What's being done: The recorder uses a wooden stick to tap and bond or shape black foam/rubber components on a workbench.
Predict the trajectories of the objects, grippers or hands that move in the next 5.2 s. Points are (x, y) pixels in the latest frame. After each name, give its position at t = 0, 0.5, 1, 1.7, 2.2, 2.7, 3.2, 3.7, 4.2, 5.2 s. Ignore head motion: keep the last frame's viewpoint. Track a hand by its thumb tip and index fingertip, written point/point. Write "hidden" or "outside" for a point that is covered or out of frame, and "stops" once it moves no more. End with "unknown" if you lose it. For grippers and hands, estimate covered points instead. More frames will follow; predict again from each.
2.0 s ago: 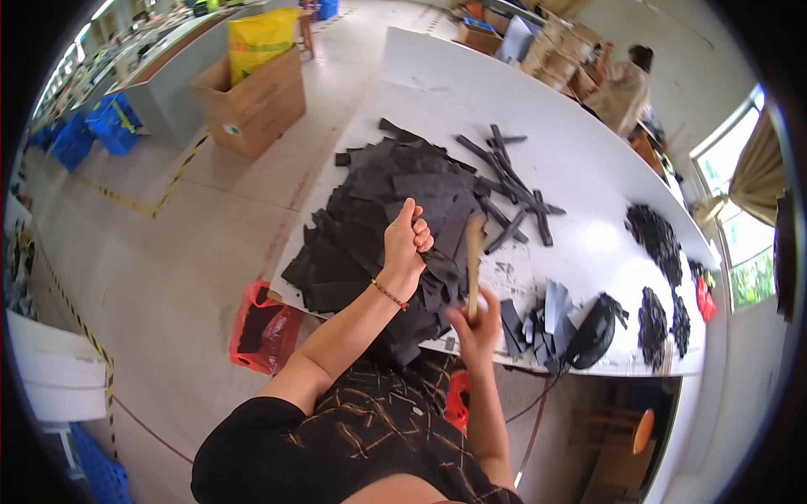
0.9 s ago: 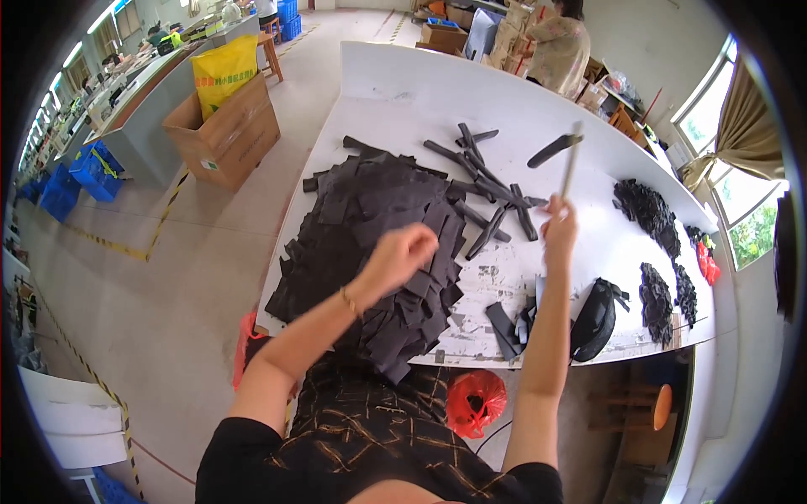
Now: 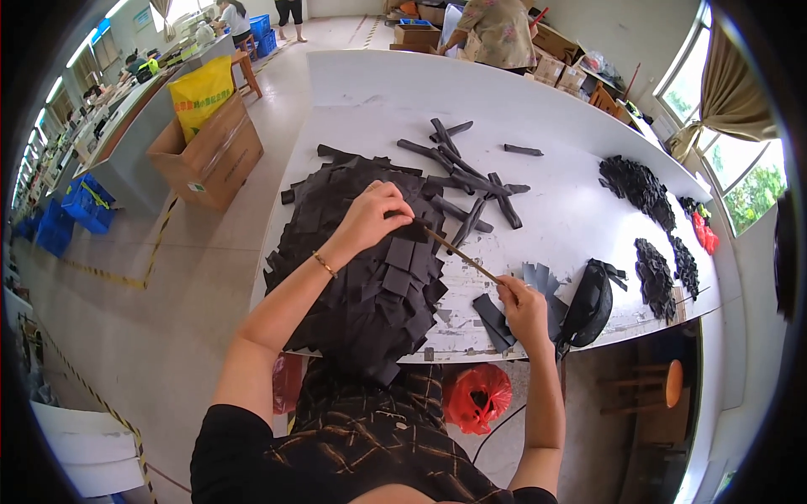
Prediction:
wooden stick: (464, 258) (389, 269) (405, 350) (408, 286) (397, 270) (389, 327) (450, 290) (401, 383) (424, 287) (458, 213)
black fabric sleeve: (406, 227) (385, 255) (294, 189) (400, 253) (401, 260) (386, 273) (379, 252) (398, 276) (405, 293) (469, 128)
left hand: (410, 222)/(409, 216) (390, 264)/(402, 264) (289, 194)/(305, 190) (407, 257)/(414, 260) (403, 277)/(411, 279) (358, 250)/(368, 252) (339, 232)/(366, 240) (379, 202)/(391, 215) (354, 212)/(365, 225) (387, 359)/(386, 353)
right hand: (502, 287)/(500, 278) (410, 311)/(408, 300) (420, 382)/(422, 384) (421, 320)/(422, 316) (409, 321)/(409, 323) (403, 368)/(404, 369) (464, 337)/(460, 346) (431, 406)/(435, 408) (412, 350)/(412, 340) (468, 260)/(463, 262)

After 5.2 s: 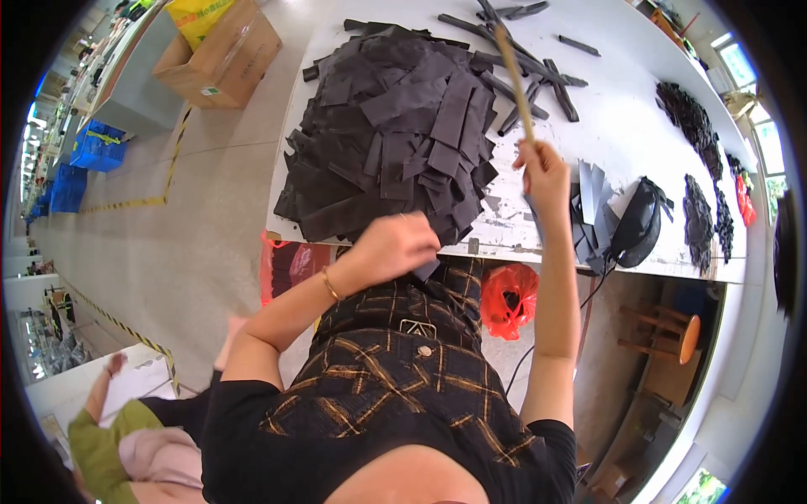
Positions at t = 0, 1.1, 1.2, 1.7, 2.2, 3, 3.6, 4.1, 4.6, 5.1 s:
wooden stick: (517, 88) (534, 276) (534, 276) (548, 274) (525, 271) (426, 222) (444, 175) (473, 94) (543, 66) (502, 27)
black fabric sleeve: (426, 267) (465, 252) (467, 252) (461, 242) (510, 262) (405, 181) (415, 159) (484, 203) (475, 165) (457, 153)
left hand: (428, 250)/(427, 243) (462, 262)/(460, 249) (463, 263)/(463, 249) (471, 245)/(478, 235) (509, 269)/(514, 261) (393, 137)/(407, 145) (380, 112)/(392, 120) (487, 205)/(487, 198) (479, 185)/(480, 199) (527, 256)/(519, 254)
right hand: (527, 142)/(520, 145) (590, 305)/(589, 293) (589, 305)/(588, 293) (602, 308)/(600, 297) (540, 289)/(540, 261) (439, 255)/(434, 249) (449, 222)/(461, 213) (487, 162)/(489, 158) (495, 145)/(496, 147) (725, 181)/(696, 161)

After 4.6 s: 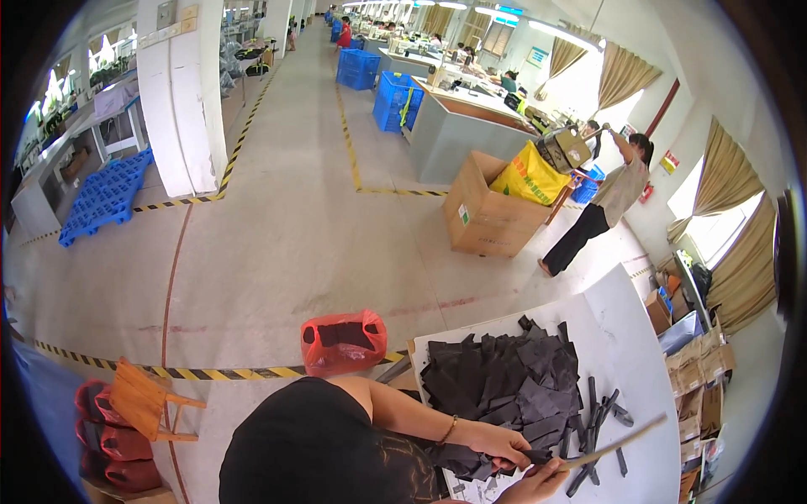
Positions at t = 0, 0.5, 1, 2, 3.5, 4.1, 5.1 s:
wooden stick: (610, 447) (622, 423) (636, 389) (664, 349) (531, 458) (523, 462) (516, 467)
black fabric sleeve: (535, 457) (549, 445) (566, 428) (604, 353) (567, 423) stops
left hand: (529, 465)/(517, 471) outside (558, 443)/(562, 431) (480, 417)/(481, 422) (397, 441)/(398, 443) (411, 413)/(410, 419) (390, 419)/(393, 416)
right hand: (559, 458)/(554, 459) outside (581, 437)/(573, 446) (654, 358)/(653, 354) (502, 479)/(508, 478) (491, 485)/(496, 485) (483, 488)/(483, 491)

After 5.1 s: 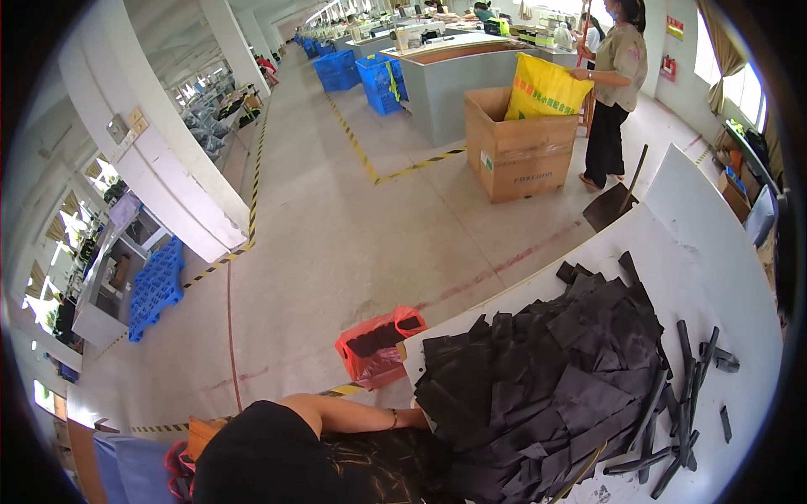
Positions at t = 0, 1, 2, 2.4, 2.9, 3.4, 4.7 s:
left hand: (444, 423)/(450, 418) (448, 431)/(453, 427) (425, 415)/(432, 412) (441, 411)/(450, 409) (453, 412)/(468, 407) (454, 408)/(450, 416) (409, 425)/(409, 423)
right hand: outside (532, 481)/(537, 484) outside outside stops

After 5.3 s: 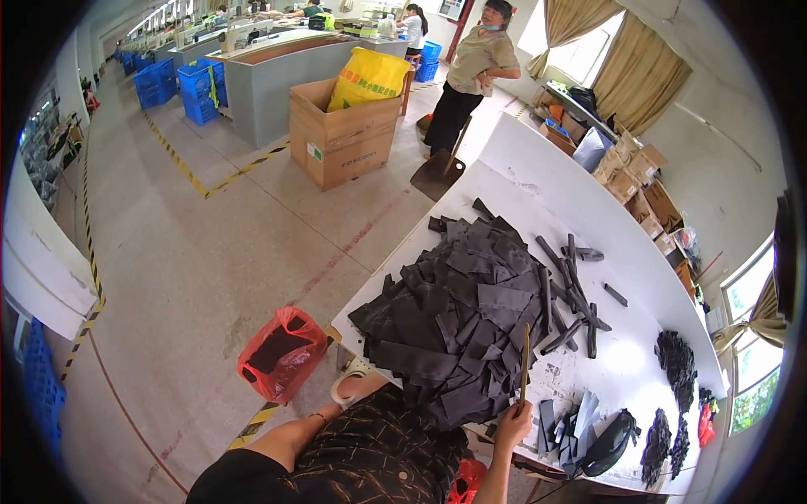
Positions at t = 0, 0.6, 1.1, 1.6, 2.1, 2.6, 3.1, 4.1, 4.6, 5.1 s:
wooden stick: (525, 367) (524, 367) (525, 366) (524, 366) (585, 322) (507, 264) (595, 270) (452, 354) (445, 356) (455, 327)
black fabric sleeve: hidden hidden hidden hidden hidden (522, 305) (544, 284) (407, 266) (427, 284) (443, 322)
left hand: (345, 415)/(340, 415) (344, 414)/(340, 414) (345, 413)/(340, 414) (345, 415)/(340, 415) (326, 389)/(326, 391) (289, 345)/(295, 346) (436, 371)/(445, 374) (411, 250)/(417, 257) (436, 280)/(440, 284) (458, 345)/(464, 337)
right hand: (516, 406)/(519, 402) (516, 406)/(520, 402) (516, 406)/(519, 404) (517, 405)/(519, 403) (557, 350)/(555, 350) (519, 296)/(521, 288) (558, 315)/(550, 323) (452, 411)/(446, 404) (454, 402)/(442, 397) (461, 383)/(470, 368)

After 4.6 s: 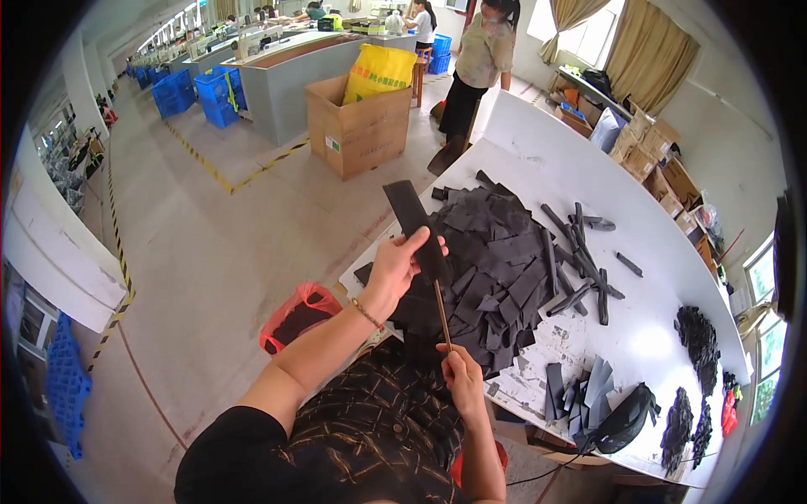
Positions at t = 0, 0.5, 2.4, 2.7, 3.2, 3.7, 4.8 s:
wooden stick: (441, 306) (448, 274) (469, 297) (474, 320) (598, 300) (561, 284) (554, 304)
black fabric sleeve: (419, 233) (434, 268) (438, 337) (408, 363) (518, 316) (476, 338) hidden
left hand: (425, 228)/(431, 234) (447, 287)/(455, 283) (431, 259)/(437, 274) (385, 222)/(407, 227) (469, 340)/(470, 351) (462, 328)/(469, 297) (507, 268)/(508, 261)
right hand: (451, 352)/(441, 348) (456, 331)/(463, 316) (432, 347)/(447, 337) (417, 374)/(421, 370) (535, 317)/(536, 317) (483, 330)/(497, 332) (565, 345)/(566, 340)

